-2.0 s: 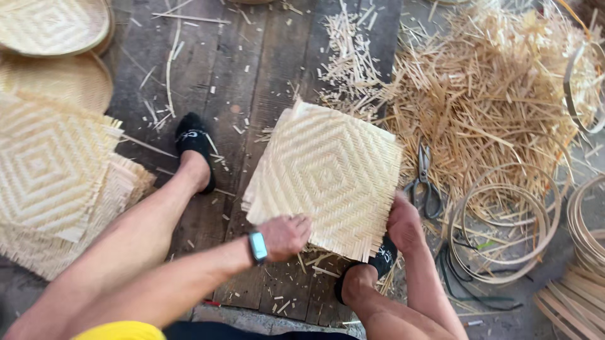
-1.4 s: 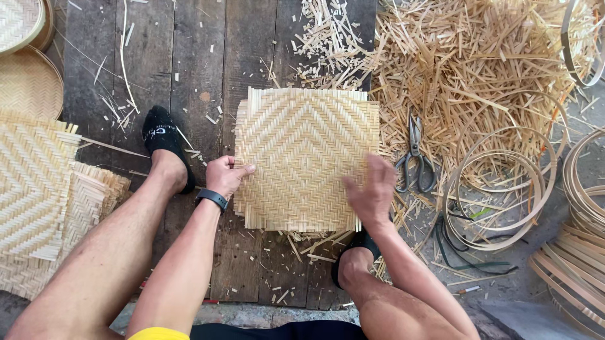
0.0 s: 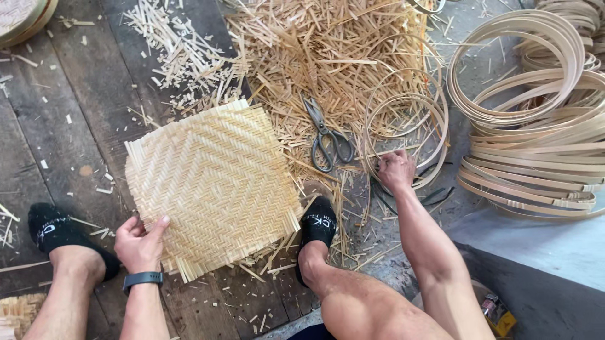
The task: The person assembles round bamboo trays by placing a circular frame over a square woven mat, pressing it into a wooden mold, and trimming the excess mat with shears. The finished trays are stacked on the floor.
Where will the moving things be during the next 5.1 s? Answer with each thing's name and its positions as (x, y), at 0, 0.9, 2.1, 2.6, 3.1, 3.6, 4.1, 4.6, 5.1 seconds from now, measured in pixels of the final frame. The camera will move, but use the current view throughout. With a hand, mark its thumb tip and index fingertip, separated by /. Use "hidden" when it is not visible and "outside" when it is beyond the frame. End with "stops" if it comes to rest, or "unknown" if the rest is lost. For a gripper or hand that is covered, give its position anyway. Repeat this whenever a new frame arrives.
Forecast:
round bamboo hoop frame: (405, 127) (250, 208) (283, 297) (250, 221) (214, 205) (229, 220) (211, 187) stops
left hand: (167, 215)/(135, 215) (135, 179)/(177, 186) (189, 188)/(223, 230) (149, 182)/(169, 189) (89, 179)/(113, 209) (116, 182)/(126, 206) (155, 198)/(138, 184) (162, 203)/(151, 196) (165, 200)/(155, 195)
right hand: (378, 157)/(383, 148) (328, 145)/(314, 133) (229, 213)/(255, 200) (289, 107)/(289, 99) (308, 124)/(292, 134) (312, 123)/(326, 147) (275, 155)/(279, 146) stops

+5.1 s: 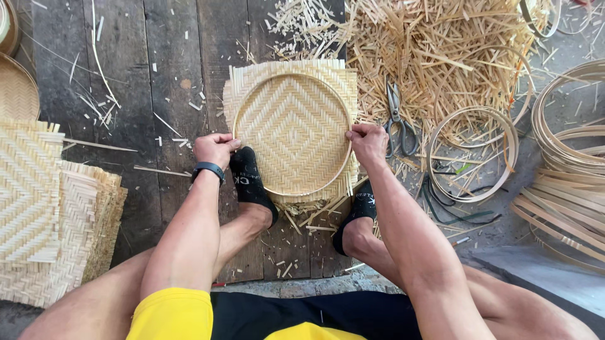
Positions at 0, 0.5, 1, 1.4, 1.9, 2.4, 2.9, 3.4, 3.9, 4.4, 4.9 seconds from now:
woven bamboo mat (tray base): (293, 130) (293, 130) (298, 128) (300, 122) (297, 135) (297, 139) (295, 137) (293, 137) (296, 132) (292, 135) (308, 136)
round bamboo hoop frame: (292, 134) (292, 134) (299, 136) (301, 138) (297, 143) (297, 145) (295, 141) (294, 142) (296, 131) (292, 136) (307, 138)
left hand: (240, 138)/(232, 131) (241, 141)/(235, 134) (294, 80)/(291, 65) (292, 78)/(297, 71) (298, 75)/(288, 89) (287, 65)/(280, 67) (264, 64)/(261, 80) (245, 79)/(253, 112) (240, 102)/(231, 104) (223, 111)/(231, 122) (224, 121)/(254, 125)
right hand: (347, 131)/(353, 125) (346, 131)/(352, 125) (275, 201)/(277, 157) (281, 152)/(280, 127) (323, 72)/(326, 82) (329, 88)/(329, 106) (317, 74)/(326, 76) (286, 72)/(297, 79) (414, 114)/(423, 108) (349, 112)/(344, 119) (382, 110)/(359, 126)

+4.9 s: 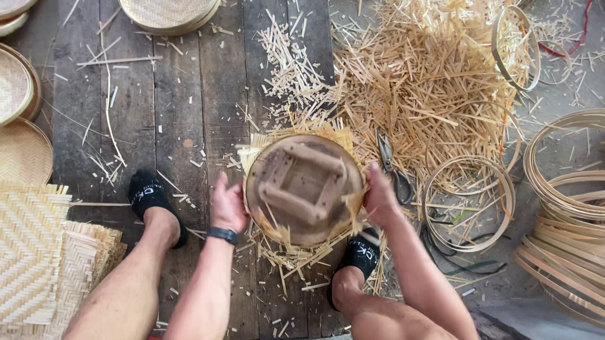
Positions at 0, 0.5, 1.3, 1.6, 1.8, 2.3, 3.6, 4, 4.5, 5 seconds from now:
woven bamboo mat (tray base): (302, 192) (298, 199) (299, 209) (298, 206) (298, 204) (297, 206) (290, 212) stops
round bamboo hoop frame: (302, 192) (298, 199) (299, 209) (298, 206) (298, 204) (297, 206) (290, 212) stops
round wooden mold: (303, 189) (298, 197) (299, 208) (299, 205) (298, 204) (297, 205) (290, 210) stops
metal shears: (390, 168) (390, 168) (386, 173) (385, 197) (374, 198) (361, 192) (360, 192) (358, 191) (360, 188) (353, 186)
left hand: (222, 177)/(252, 179) (291, 213)/(260, 191) (333, 199)/(291, 178) (328, 219)/(309, 178) (330, 219)/(310, 177) (325, 224)/(311, 178) (318, 223)/(287, 192) (318, 231)/(300, 193) (309, 244)/(305, 202) (293, 253)/(308, 211)
right hand: (375, 165)/(353, 180) (307, 193)/(307, 161) (381, 192)/(401, 179) (377, 213)/(384, 207) (374, 212)/(393, 206) (370, 201)/(381, 195) (365, 197)/(379, 188) (367, 196)/(376, 194) (369, 196)/(377, 185) (357, 195)/(370, 182)

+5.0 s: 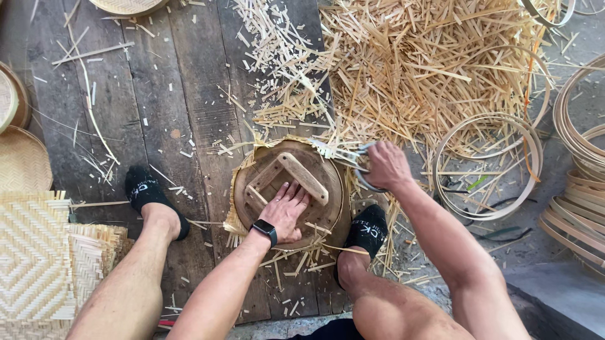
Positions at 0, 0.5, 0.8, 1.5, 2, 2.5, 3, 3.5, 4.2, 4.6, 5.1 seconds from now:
metal shears: (354, 159) (356, 156) (352, 160) (341, 157) (351, 166) (336, 155) (341, 158) (348, 160) (357, 157) (358, 157) (354, 161)
left hand: (296, 234)/(308, 190) (323, 195)/(284, 165) (319, 214)/(300, 169) (317, 224)/(314, 177) (309, 231)/(320, 187) (330, 181)/(290, 169) (330, 203)/(300, 174) (327, 214)/(306, 178) (317, 232)/(314, 190) (301, 245)/(314, 203) (284, 247)/(309, 219)
right hand: (361, 168)/(374, 152) (364, 169)/(380, 153) (359, 167)/(372, 158) (349, 170)/(367, 157) (356, 177)/(373, 162) (346, 165)/(367, 153) (351, 167)/(368, 155) (360, 172)/(373, 162) (366, 164)/(381, 154) (372, 164)/(382, 153) (370, 167)/(379, 164)

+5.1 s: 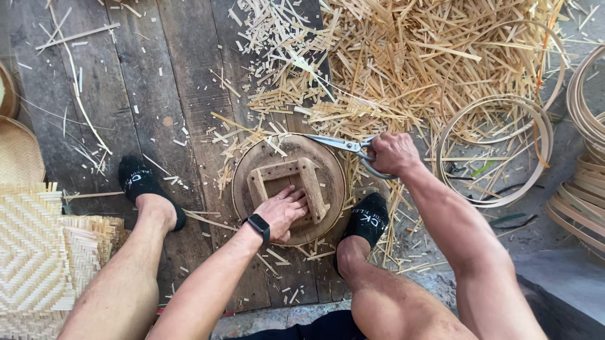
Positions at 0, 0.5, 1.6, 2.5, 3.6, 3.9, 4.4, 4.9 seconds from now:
woven bamboo mat (tray base): hidden hidden hidden hidden hidden hidden (237, 136) outside
round bamboo hoop frame: (289, 190) (288, 190) (290, 191) (288, 185) (289, 163) (278, 152) (237, 136) outside
round wooden mold: (289, 190) (288, 190) (286, 194) (291, 184) (290, 163) (285, 152) (350, 177) (368, 186)
metal shears: (354, 147) (343, 132) (400, 114) stops
left hand: (282, 236)/(308, 207) (286, 232)/(307, 208) (275, 132)/(259, 147) (241, 189)/(240, 194) (255, 197)/(252, 200) (253, 183)/(239, 185) (186, 163)/(198, 153) (158, 45)/(173, 51)
right hand: (371, 154)/(381, 150) (355, 140)/(367, 144) (337, 191)/(344, 193) (339, 181)/(347, 177) (383, 152)/(380, 154) (339, 157)/(332, 146) (385, 176)/(369, 162) (412, 182)/(390, 177)

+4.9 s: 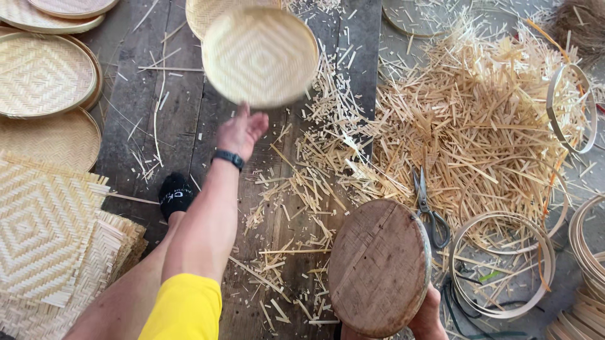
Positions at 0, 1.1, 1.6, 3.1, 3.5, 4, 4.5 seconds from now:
woven bamboo mat (tray base): (260, 57) (215, 12) (215, 12) (215, 12) hidden hidden hidden
round bamboo hoop frame: (260, 57) (215, 12) (215, 12) (215, 12) hidden hidden hidden
round wooden mold: (379, 267) (302, 224) (281, 221) (281, 221) (281, 221) (281, 221) hidden
square woven bamboo mat: (36, 227) (25, 204) (53, 123) (314, 219) (313, 219) (332, 218) (300, 221)
left hand: (245, 104)/(251, 109) (93, 247)/(73, 248) (32, 194)/(34, 197) (269, 223)/(251, 229) (267, 227)/(247, 224) (293, 249)/(286, 253) (253, 230)/(245, 219)
right hand: (421, 275)/(400, 264) (361, 240)/(360, 231) (347, 236)/(336, 250) (318, 252)/(324, 218) (317, 254)/(318, 224) (317, 253)/(319, 224) (390, 240)/(401, 229)

